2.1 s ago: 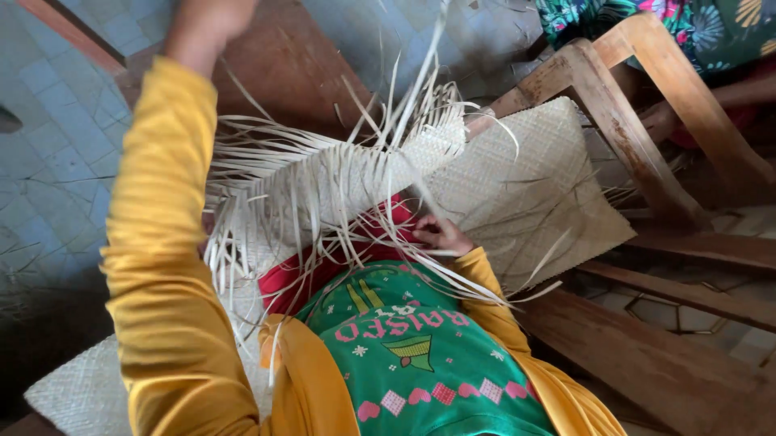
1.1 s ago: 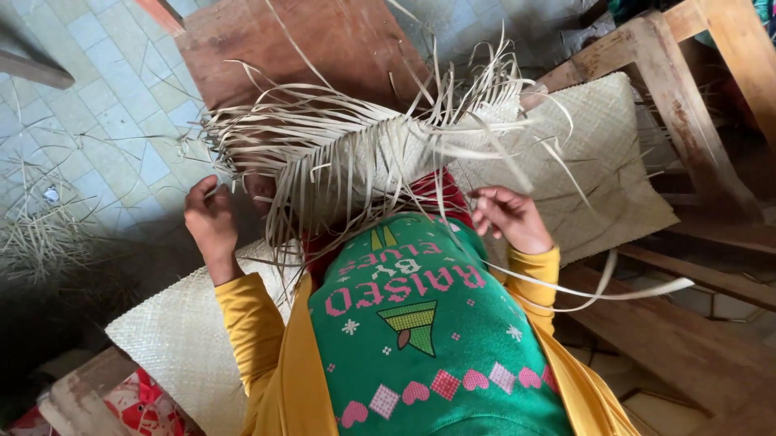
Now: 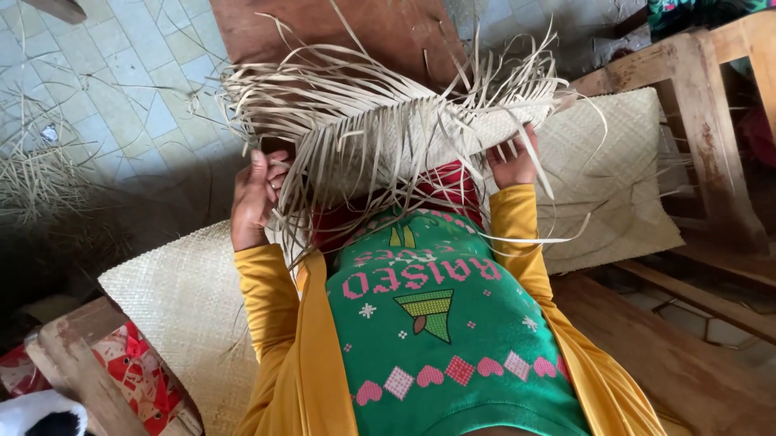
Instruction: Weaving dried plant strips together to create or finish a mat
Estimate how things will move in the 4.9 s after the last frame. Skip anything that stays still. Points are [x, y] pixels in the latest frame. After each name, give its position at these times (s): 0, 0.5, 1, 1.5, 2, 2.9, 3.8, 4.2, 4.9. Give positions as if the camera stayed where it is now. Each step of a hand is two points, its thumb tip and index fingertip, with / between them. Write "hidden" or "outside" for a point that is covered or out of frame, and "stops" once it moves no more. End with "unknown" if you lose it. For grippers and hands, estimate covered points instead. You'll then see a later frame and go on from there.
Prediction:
partly woven mat with loose strips: [388, 143] [392, 148] [398, 152] [388, 163] [388, 163] [413, 149] [409, 147] stops
left hand: [252, 151]/[279, 154] [280, 183]/[289, 190] [306, 202]/[307, 187] [274, 211]/[254, 204] [284, 209]/[264, 206] [430, 116]/[425, 122] [443, 115]/[437, 114] stops
right hand: [533, 121]/[514, 132] [542, 116]/[494, 112] [542, 133]/[513, 111] [529, 137]/[498, 117] [523, 123]/[480, 112] [475, 141]/[481, 138] [449, 142]/[460, 127] [431, 157]/[428, 144] [438, 174]/[428, 159]

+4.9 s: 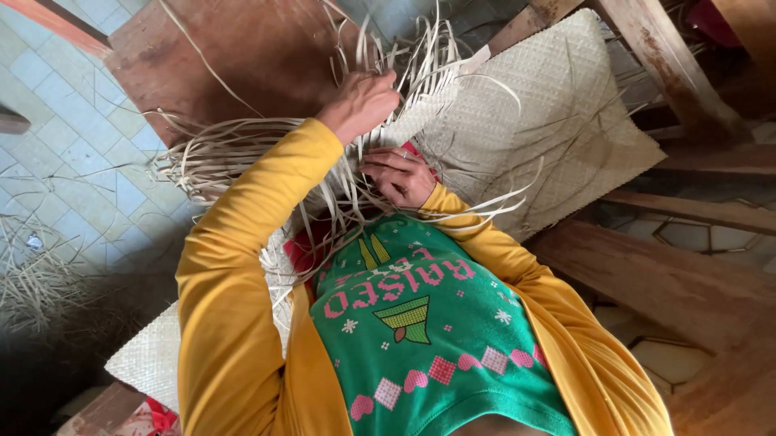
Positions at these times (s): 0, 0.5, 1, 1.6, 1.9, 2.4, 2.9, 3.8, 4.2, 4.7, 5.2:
partly woven mat with loose strips: [352, 155] [359, 151] [370, 148] [367, 153] [363, 141] [366, 135] [349, 148] [334, 164] [342, 156] [362, 161] [363, 160]
left hand: [377, 102]/[376, 107] [384, 98]/[379, 105] [396, 115]/[388, 112] [438, 52]/[445, 38] [372, 192]/[375, 189] [390, 162]/[394, 160] [408, 136]/[412, 128] [395, 115]/[374, 126] [75, 5]/outside [374, 130]/[370, 131] [418, 80]/[430, 53]
right hand: [380, 176]/[362, 167] [397, 132]/[394, 118] [393, 130]/[396, 117] [397, 132]/[399, 125] [394, 133]/[395, 122] [394, 126]/[394, 122] [399, 133]/[405, 133] [404, 131]/[402, 133] [408, 135]/[406, 131] [396, 138]/[396, 131] [390, 138]/[390, 127]

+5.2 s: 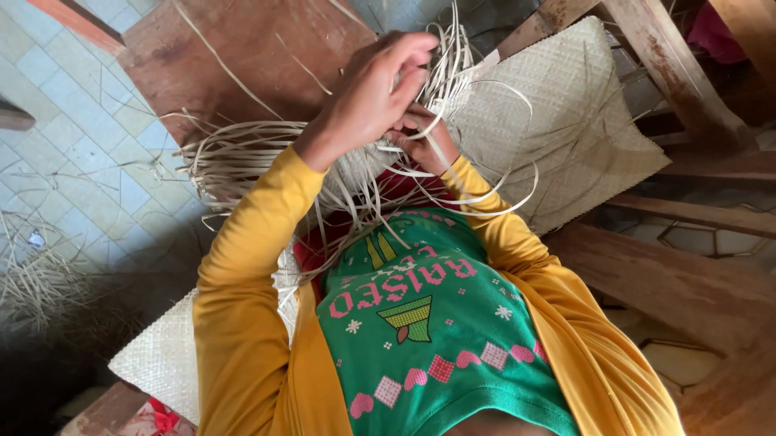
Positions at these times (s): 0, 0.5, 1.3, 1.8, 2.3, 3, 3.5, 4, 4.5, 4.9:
partly woven mat with loose strips: [361, 160] [362, 146] [352, 152] [355, 146] [354, 148] [356, 146] [356, 146] [348, 154] [347, 154] [345, 160]
left hand: [415, 78]/[425, 51] [358, 117]/[356, 118] [340, 118]/[348, 123] [336, 119]/[341, 128] [333, 117]/[336, 128] [336, 118]/[339, 129] [339, 118]/[335, 131] [345, 116]/[344, 128] [350, 116]/[349, 123] [352, 114]/[349, 128]
right hand: [389, 137]/[389, 126] [394, 121]/[391, 110] [380, 148]/[370, 142] [359, 108]/[359, 95] [358, 97]/[360, 93] [357, 104]/[356, 89] [356, 102]/[355, 96] [358, 131]/[347, 136] [363, 131]/[361, 136] [361, 137]/[360, 134]

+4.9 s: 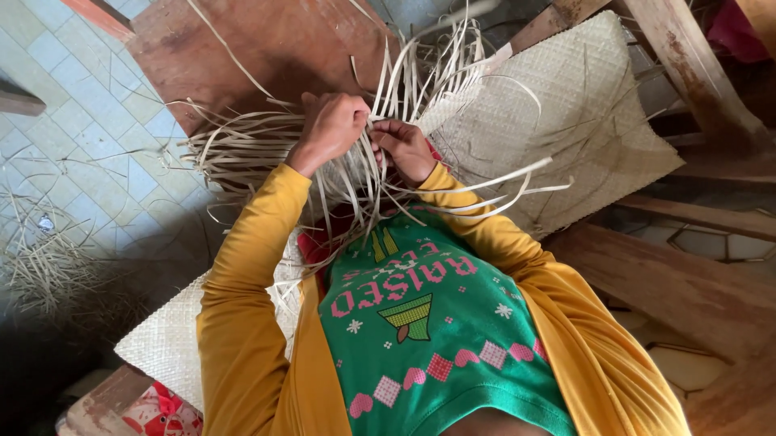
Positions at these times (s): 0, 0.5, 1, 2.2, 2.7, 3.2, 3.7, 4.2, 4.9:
partly woven mat with loose strips: [354, 157] [365, 151] [364, 149] [357, 154] [358, 158] [367, 148] [368, 151] [365, 149] [369, 154]
left hand: [363, 112]/[359, 126] [358, 120]/[357, 131] [366, 117]/[364, 124] [372, 117]/[365, 127] [374, 119]/[365, 131] [371, 123]/[363, 130] [375, 117]/[363, 126] [373, 116]/[366, 126] [378, 124]/[372, 134]
right hand: [371, 135]/[369, 132] [421, 67]/[410, 59] [377, 106]/[382, 103] [377, 133]/[377, 140] [378, 139]/[378, 141] [404, 97]/[402, 89] [388, 125]/[395, 123] [404, 118]/[402, 109] [399, 112]/[395, 119]

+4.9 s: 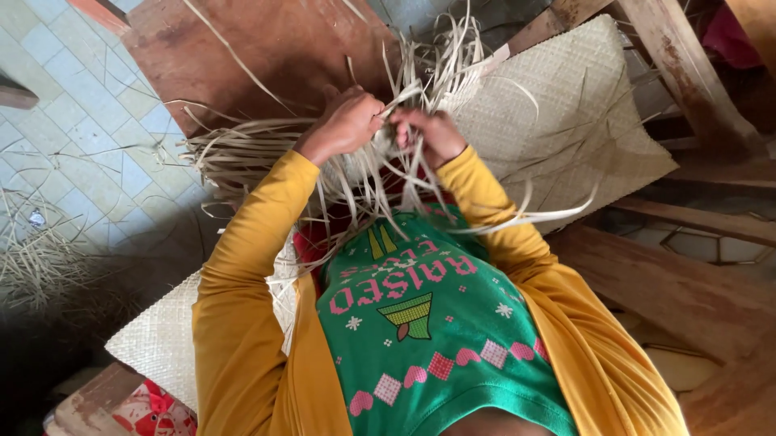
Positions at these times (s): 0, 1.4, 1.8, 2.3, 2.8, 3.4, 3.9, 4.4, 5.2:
left hand: [376, 122]/[369, 132] [378, 119]/[371, 127] [380, 120]/[372, 127] [385, 124]/[371, 127] [389, 120]/[376, 119] [385, 117]/[369, 115] [389, 122]/[373, 116] [380, 130]/[370, 122] [385, 127]/[374, 132]
right hand: [397, 110]/[392, 117] [388, 134]/[386, 141] [390, 120]/[389, 131] [394, 118]/[395, 114] [387, 134]/[391, 130] [407, 133]/[403, 130] [391, 146]/[393, 140] [424, 97]/[422, 90] [404, 103]/[402, 110]

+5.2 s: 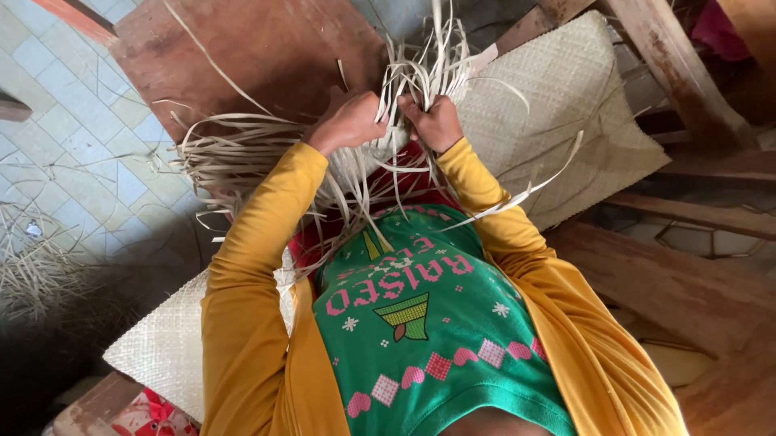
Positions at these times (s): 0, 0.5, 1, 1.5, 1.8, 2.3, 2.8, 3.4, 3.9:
right hand: [400, 101]/[399, 108] [401, 110]/[399, 111] [398, 110]/[400, 109] [389, 151]/[389, 145] [411, 127]/[412, 120] [404, 110]/[400, 115] [402, 119]/[401, 112] [397, 145]/[395, 137] [436, 148]/[429, 141]

